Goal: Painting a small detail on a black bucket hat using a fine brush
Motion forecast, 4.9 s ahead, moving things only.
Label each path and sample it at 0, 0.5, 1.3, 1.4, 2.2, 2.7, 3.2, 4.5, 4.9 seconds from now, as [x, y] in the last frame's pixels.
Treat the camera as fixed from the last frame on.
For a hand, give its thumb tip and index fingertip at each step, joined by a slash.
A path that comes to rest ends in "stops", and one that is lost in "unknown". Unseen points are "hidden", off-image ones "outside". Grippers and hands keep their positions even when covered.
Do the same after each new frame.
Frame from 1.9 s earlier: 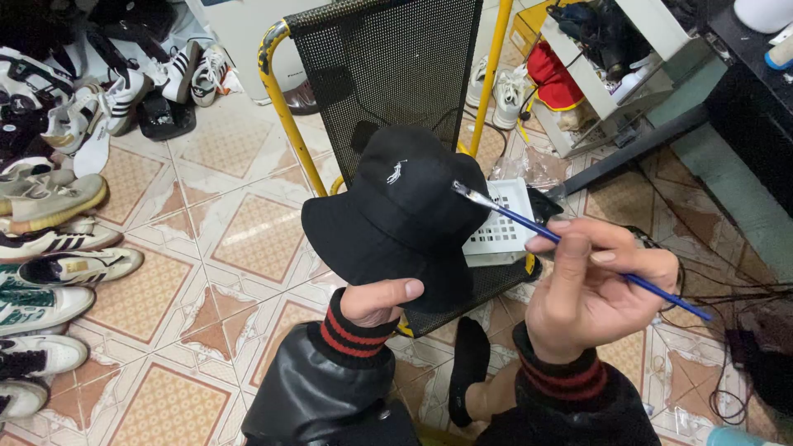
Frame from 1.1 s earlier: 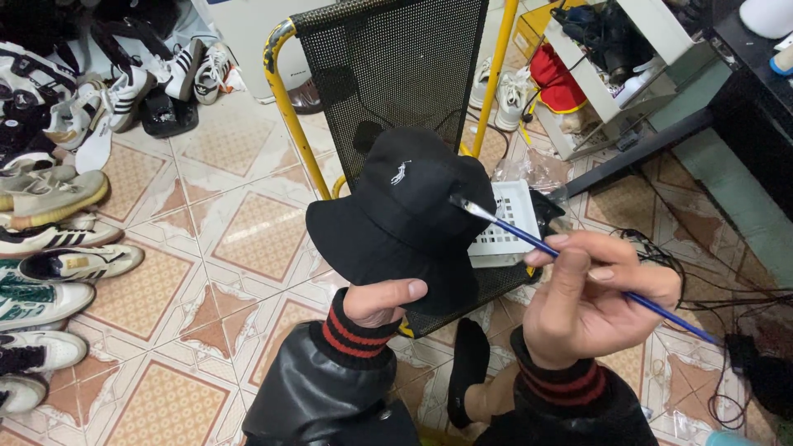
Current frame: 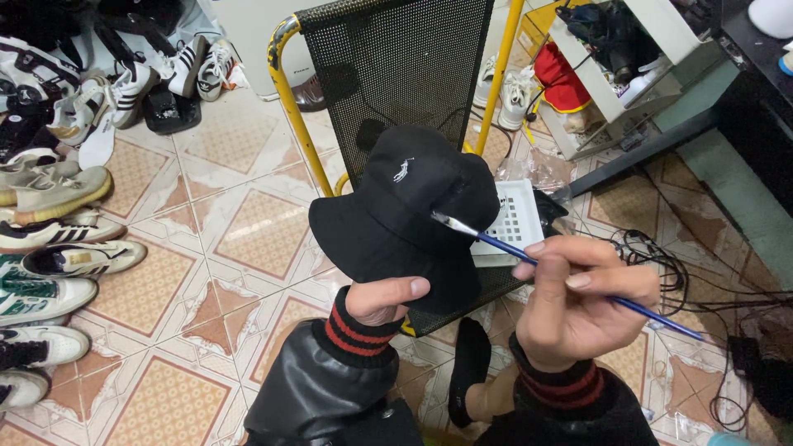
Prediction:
black bucket hat: [404, 213] [403, 214] [398, 213] [389, 208] [363, 200] [372, 203] [386, 206] [398, 213] [395, 212]
blue fine paintbrush: [566, 275] [564, 278] [581, 269] [636, 260] [504, 203] [535, 203] [574, 259] [544, 271] [545, 272]
left hand: [422, 283]/[425, 215] [419, 284]/[421, 220] [403, 268]/[397, 196] [368, 243]/[371, 187] [287, 232]/[312, 168] [324, 232]/[346, 185] [409, 265]/[410, 212] [420, 273]/[414, 216] [417, 269]/[411, 211]
right hand: [557, 248]/[595, 286] [550, 253]/[587, 286] [572, 239]/[606, 273] [614, 222]/[641, 257] [487, 204]/[494, 208] [525, 196]/[537, 199] [577, 241]/[609, 271] [537, 251]/[573, 282] [538, 252]/[571, 281]

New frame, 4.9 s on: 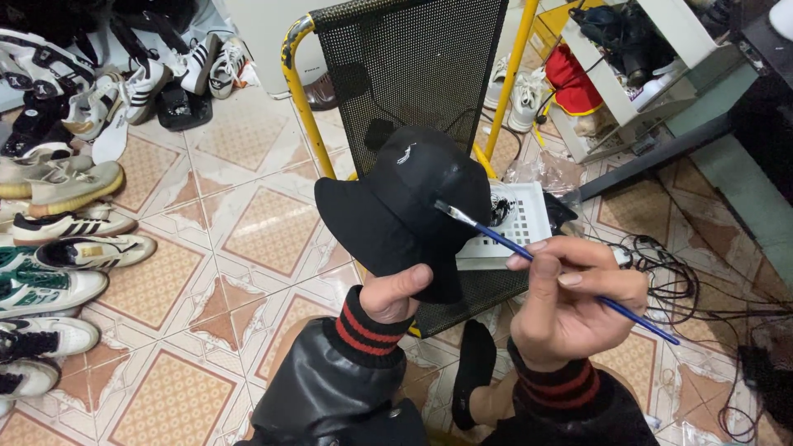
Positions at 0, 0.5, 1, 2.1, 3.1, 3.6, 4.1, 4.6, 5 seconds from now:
black bucket hat: [404, 211] [403, 210] [403, 211] [404, 212] [408, 213] [410, 213] [409, 215] [370, 204] [371, 203]
blue fine paintbrush: [556, 273] [551, 274] [560, 279] [554, 276] [556, 279] [555, 279] [556, 281] [545, 206] [516, 203]
left hand: [425, 268]/[421, 210] [424, 266]/[422, 210] [415, 263]/[414, 207] [406, 259]/[408, 205] [409, 263]/[414, 207] [414, 263]/[421, 212] [414, 263]/[422, 213] [296, 243]/[356, 167] [296, 244]/[345, 171]
right hand: [550, 252]/[583, 283] [544, 255]/[578, 286] [552, 254]/[584, 287] [544, 257]/[576, 289] [545, 261]/[575, 292] [542, 261]/[573, 293] [546, 261]/[575, 295] [530, 197]/[538, 205] [498, 202]/[507, 210]

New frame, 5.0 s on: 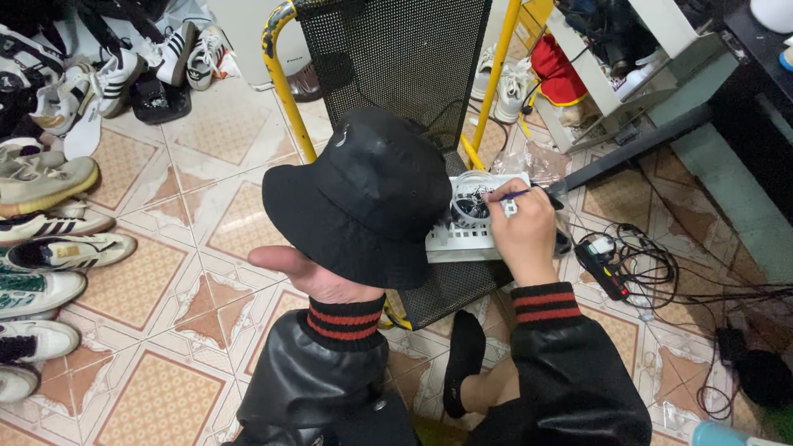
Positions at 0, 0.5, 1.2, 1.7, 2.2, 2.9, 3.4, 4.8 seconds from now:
black bucket hat: [361, 199] [377, 200] [398, 208] stops
blue fine paintbrush: [506, 196] [602, 204] [592, 249] [585, 257] [578, 267] [569, 274] [582, 276] [581, 280]
left hand: [283, 243]/[332, 166] [303, 248]/[354, 181] [331, 261]/[357, 200] [334, 260]/[353, 199] [340, 260]/[347, 198] [342, 261]/[354, 198] [330, 255]/[362, 196] [324, 252]/[381, 200]
right hand: [488, 196]/[497, 203] [595, 185]/[611, 204] [596, 228]/[628, 262] [588, 236]/[620, 273] [575, 242]/[607, 283] [563, 247]/[595, 286] [580, 248]/[610, 288] [572, 252]/[605, 289]

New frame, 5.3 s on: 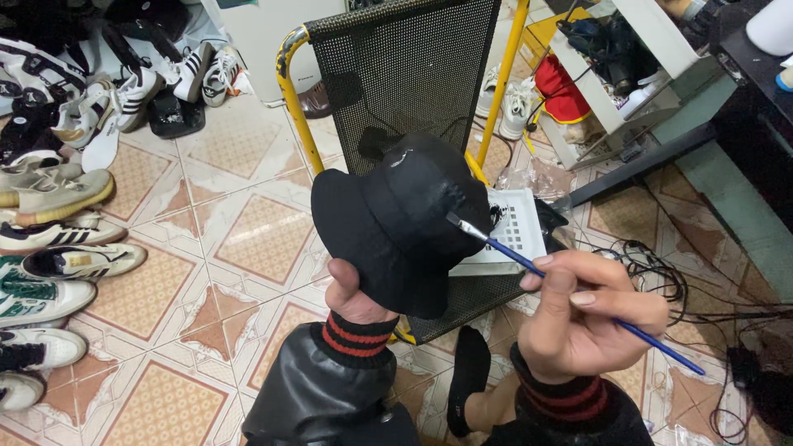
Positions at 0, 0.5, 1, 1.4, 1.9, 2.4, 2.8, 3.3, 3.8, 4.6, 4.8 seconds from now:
black bucket hat: [399, 223] [399, 223] [392, 219] [369, 209] [375, 213] [392, 217] stops
blue fine paintbrush: [575, 294] [578, 292] [635, 277] [519, 212] [539, 210] [558, 257] [552, 259] [547, 266] [547, 269] [535, 271] [535, 274]
left hand: [335, 264]/[381, 213] [331, 261]/[384, 210] [311, 248]/[362, 193] [293, 232]/[331, 174] [307, 233]/[343, 181] [364, 248]/[386, 208] [363, 248]/[389, 210] [363, 250]/[386, 208] [362, 250]/[384, 207] [354, 245]/[381, 204] [352, 245]/[383, 206]
right hand: [563, 264]/[594, 302] [568, 264]/[600, 300] [624, 239]/[646, 277] [500, 208]/[509, 215] [532, 200]/[539, 208] [557, 238]/[588, 265] [548, 238]/[580, 271] [539, 244]/[574, 276] [537, 249]/[571, 278] [526, 257]/[559, 283] [523, 261]/[554, 285]

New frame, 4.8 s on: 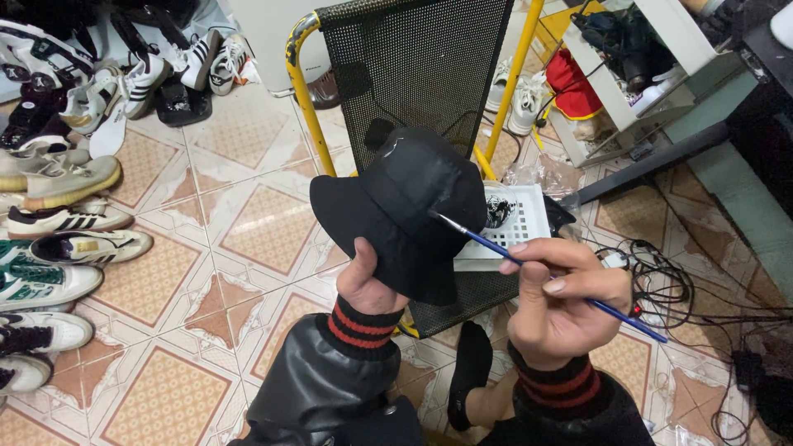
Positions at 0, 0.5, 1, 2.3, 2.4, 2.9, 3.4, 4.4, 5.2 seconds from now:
black bucket hat: [400, 213] [400, 213] [386, 205] [401, 212] stops
blue fine paintbrush: [548, 276] [601, 271] [525, 210] [541, 253] [544, 257] [537, 259] [550, 266] [548, 266] [561, 268]
left hand: [360, 240]/[391, 201] [333, 236]/[377, 183] [288, 244]/[327, 172] [349, 236]/[390, 184] [348, 236]/[388, 183] [348, 234]/[381, 183] [333, 230]/[371, 175] [324, 227]/[363, 176] [322, 227]/[362, 173]
right hand: [536, 263]/[567, 288] [605, 243]/[630, 274] [506, 206]/[515, 213] [539, 236]/[568, 263] [542, 239]/[572, 267] [528, 235]/[556, 273] [539, 239]/[564, 279] [543, 240]/[565, 279] [552, 245]/[570, 284]

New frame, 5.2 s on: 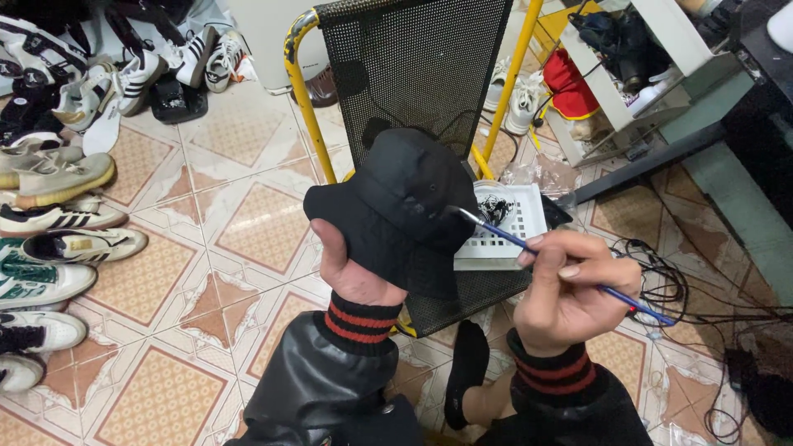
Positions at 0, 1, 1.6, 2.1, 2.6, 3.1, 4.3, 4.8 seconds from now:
black bucket hat: [395, 212] [397, 212] [391, 208] [379, 202] [386, 202] [399, 206] stops
blue fine paintbrush: [560, 265] [556, 269] [604, 230] [514, 209] [529, 206] [621, 240] [571, 272] [556, 278]
left hand: [320, 224]/[361, 169] [321, 226]/[363, 171] [305, 225]/[362, 168] [303, 230]/[340, 163] [303, 228]/[349, 164] [309, 226]/[366, 163] [305, 224]/[369, 171] [306, 226]/[363, 163]
right hand: [552, 242]/[568, 281] [538, 248]/[554, 282] [604, 208]/[619, 232] [497, 208]/[508, 212] [518, 198]/[529, 204] [623, 220]/[648, 247] [567, 249]/[598, 284] [538, 252]/[560, 289]

